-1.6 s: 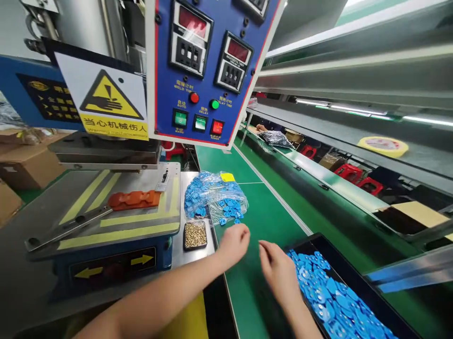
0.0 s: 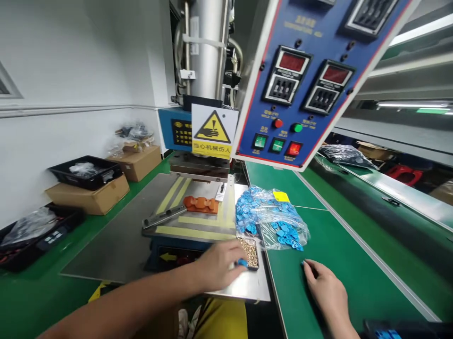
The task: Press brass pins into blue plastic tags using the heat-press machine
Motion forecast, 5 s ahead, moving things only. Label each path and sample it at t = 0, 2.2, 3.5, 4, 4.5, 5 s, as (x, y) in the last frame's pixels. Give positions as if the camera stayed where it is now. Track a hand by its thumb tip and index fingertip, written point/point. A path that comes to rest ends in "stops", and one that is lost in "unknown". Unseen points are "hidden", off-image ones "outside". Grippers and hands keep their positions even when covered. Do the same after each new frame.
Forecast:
blue plastic tag: (242, 263) hidden (194, 201) stops
right hand: (306, 264)/(305, 264) (207, 207)/(205, 195) (258, 259)/(253, 255) (252, 253)/(250, 259) (258, 251)/(253, 251) (259, 246)/(256, 245)

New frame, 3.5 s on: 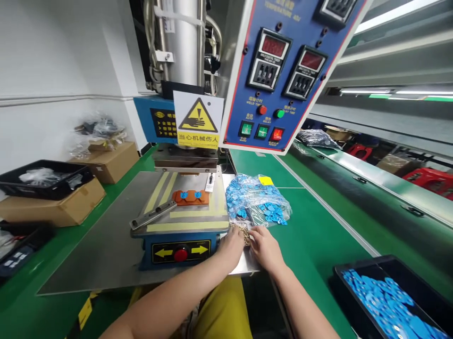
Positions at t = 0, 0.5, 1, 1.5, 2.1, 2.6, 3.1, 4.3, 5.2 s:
small brass pin: hidden hidden hidden (242, 241) (212, 237) (194, 237) (174, 235) (164, 213) hidden
small brass pin: hidden hidden hidden (249, 225) (248, 224) (217, 211) (202, 200) (195, 192) hidden
left hand: (236, 241)/(242, 241) (239, 234)/(241, 236) (241, 234)/(243, 237) (239, 245)/(244, 246) (211, 239)/(212, 238) (192, 240)/(197, 235) (170, 238)/(178, 236) (159, 216)/(165, 215) (179, 191)/(185, 195)
right hand: (250, 239)/(246, 236) (245, 234)/(243, 240) (250, 232)/(245, 232) (250, 227)/(248, 227) (248, 226)/(249, 225) (218, 214)/(220, 210) (202, 200)/(205, 199) (199, 196)/(192, 193) (200, 196)/(194, 195)

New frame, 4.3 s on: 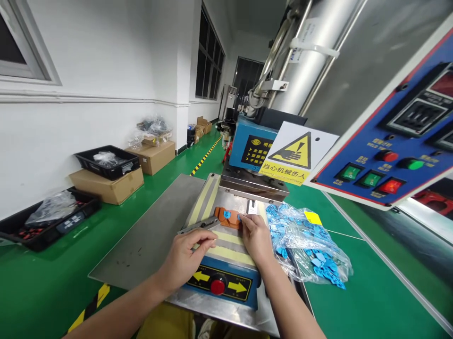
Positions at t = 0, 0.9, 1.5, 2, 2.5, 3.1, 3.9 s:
left hand: (212, 241)/(216, 241) (227, 212)/(231, 218) (225, 211)/(230, 216) (245, 233)/(251, 233) (284, 291)/(287, 291) (281, 282)/(283, 285) (291, 294)/(299, 299)
right hand: (245, 222)/(237, 216) (246, 223)/(239, 219) (245, 223)/(239, 219) (256, 223)/(249, 218) (294, 295)/(287, 291) (288, 286)/(287, 293) (301, 285)/(300, 287)

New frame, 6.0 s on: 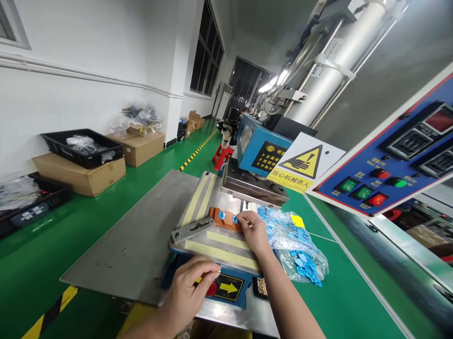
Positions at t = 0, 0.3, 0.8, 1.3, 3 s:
left hand: (214, 272)/(220, 272) (216, 226)/(220, 229) (219, 214)/(222, 221) (220, 213)/(220, 221) (168, 263)/(168, 255)
right hand: (241, 216)/(237, 219) (241, 216)/(234, 217) (243, 220)/(235, 214) (243, 222)/(236, 215) (255, 293)/(252, 277)

